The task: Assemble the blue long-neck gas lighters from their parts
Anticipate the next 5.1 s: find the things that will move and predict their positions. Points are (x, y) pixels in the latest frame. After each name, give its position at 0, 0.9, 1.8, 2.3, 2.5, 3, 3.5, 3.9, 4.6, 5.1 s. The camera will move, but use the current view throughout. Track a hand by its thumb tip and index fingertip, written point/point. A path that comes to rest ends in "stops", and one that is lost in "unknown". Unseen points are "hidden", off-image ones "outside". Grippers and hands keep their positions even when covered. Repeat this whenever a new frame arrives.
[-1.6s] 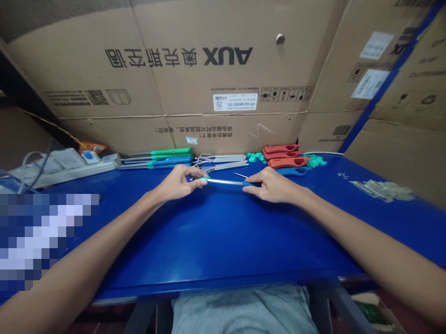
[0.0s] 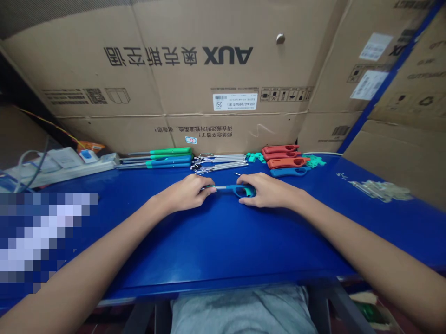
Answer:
small green plastic collar: (208, 188) (214, 189) (223, 194) (226, 195) (228, 196) (230, 197) (228, 196) (225, 191) (227, 195) (210, 183)
left hand: (215, 189)/(213, 194) (219, 196)/(215, 187) (225, 198)/(223, 196) (229, 199)/(222, 200) (229, 199)/(223, 203) (227, 197)/(224, 204) (228, 197)/(220, 202) (224, 194)/(219, 195) (227, 196)/(223, 196) (213, 184)/(215, 182)
right hand: (242, 201)/(240, 190) (237, 193)/(241, 192) (232, 199)/(238, 198) (232, 200)/(237, 200) (233, 200)/(237, 199) (232, 203)/(236, 202) (230, 201)/(236, 199) (228, 198)/(227, 190) (232, 197)/(232, 198) (242, 191)/(235, 182)

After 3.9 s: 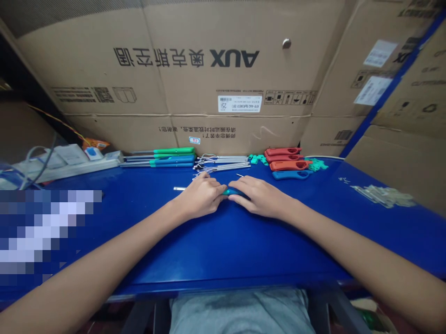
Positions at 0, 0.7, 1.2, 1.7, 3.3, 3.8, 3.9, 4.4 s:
blue long-neck lighter: (233, 192) (232, 195) (227, 184) (226, 188) (232, 201) (226, 203) (226, 204) (232, 201)
small green plastic collar: (227, 192) (230, 195) (213, 183) hidden hidden hidden hidden hidden
left hand: (227, 194)/(222, 196) (229, 197)/(226, 196) (216, 184)/(217, 182) (229, 195)/(233, 183) (232, 205)/(234, 200) (230, 209)/(233, 198) (231, 209)/(234, 197) (232, 200)/(234, 194)
right hand: (231, 198)/(230, 191) (235, 197)/(235, 198) (244, 193)/(238, 183) (237, 192)/(231, 184) (340, 165)/(337, 166) (243, 191)/(240, 188) (246, 190)/(243, 188) (246, 189)/(243, 190)

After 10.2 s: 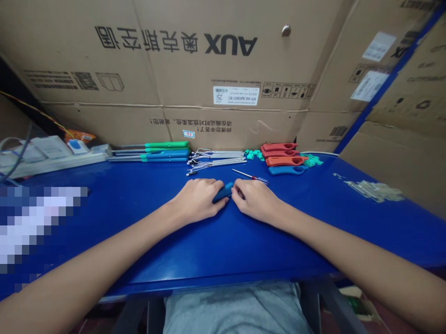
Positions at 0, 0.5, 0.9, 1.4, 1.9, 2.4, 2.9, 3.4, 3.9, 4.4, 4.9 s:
blue long-neck lighter: (220, 194) (220, 194) (220, 195) (220, 194) (220, 195) (221, 195) (221, 195) (221, 197) (221, 203) stops
small screwdriver with purple and red handle: (251, 176) (251, 176) (251, 176) (251, 176) (251, 176) (251, 176) (251, 176) (251, 177) (259, 165) (253, 170) (252, 171)
left hand: (225, 198)/(219, 194) (226, 198)/(219, 194) (226, 199)/(220, 194) (226, 199)/(219, 195) (226, 199)/(219, 197) (227, 199)/(219, 197) (226, 200)/(219, 197) (228, 201)/(221, 197) (234, 208)/(237, 197) stops
right hand: (233, 189)/(235, 195) (235, 193)/(236, 193) (234, 189)/(237, 194) (236, 192)/(237, 194) (234, 189)/(237, 193) (236, 192)/(236, 194) (235, 188)/(239, 192) (256, 180)/(254, 178) (249, 157)/(256, 157) (243, 162)/(249, 164) (242, 164)/(247, 165)

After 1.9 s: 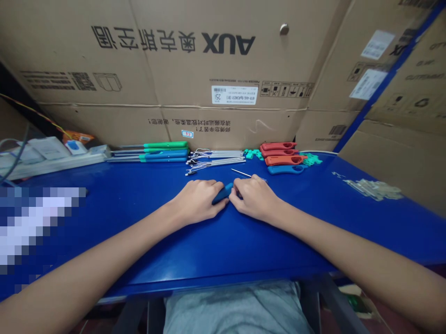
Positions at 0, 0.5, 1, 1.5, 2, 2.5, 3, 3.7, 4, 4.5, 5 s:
blue long-neck lighter: (220, 195) (220, 195) (220, 195) (220, 197) (220, 203) stops
small screwdriver with purple and red handle: (244, 173) (244, 173) (244, 173) (248, 177) (253, 165) (247, 170) (246, 171) (240, 173) (238, 173) (239, 175) (241, 175)
left hand: (225, 199)/(218, 197) (226, 199)/(218, 196) (225, 200)/(218, 197) (227, 201)/(220, 197) (233, 208)/(236, 197) stops
right hand: (233, 189)/(237, 193) (235, 192)/(235, 194) (234, 188)/(238, 192) (255, 180)/(254, 178) (248, 156)/(254, 157) (242, 162)/(247, 163) (241, 163)/(246, 165) (236, 183)/(236, 174) (236, 184)/(237, 175) (233, 187)/(237, 175) (230, 187)/(240, 185)

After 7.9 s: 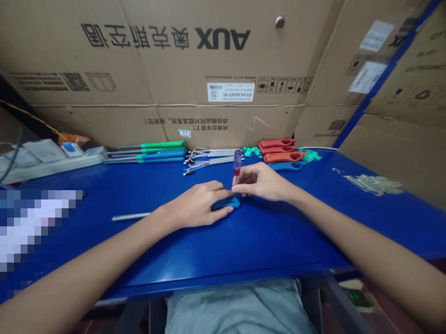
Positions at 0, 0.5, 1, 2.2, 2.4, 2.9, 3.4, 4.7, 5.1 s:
left hand: (232, 208)/(234, 199) (232, 208)/(234, 199) (231, 209)/(234, 199) (232, 208)/(234, 200) (232, 208)/(235, 199) (233, 208)/(234, 200) (233, 212)/(242, 174) (225, 209)/(221, 201) (225, 209)/(222, 200)

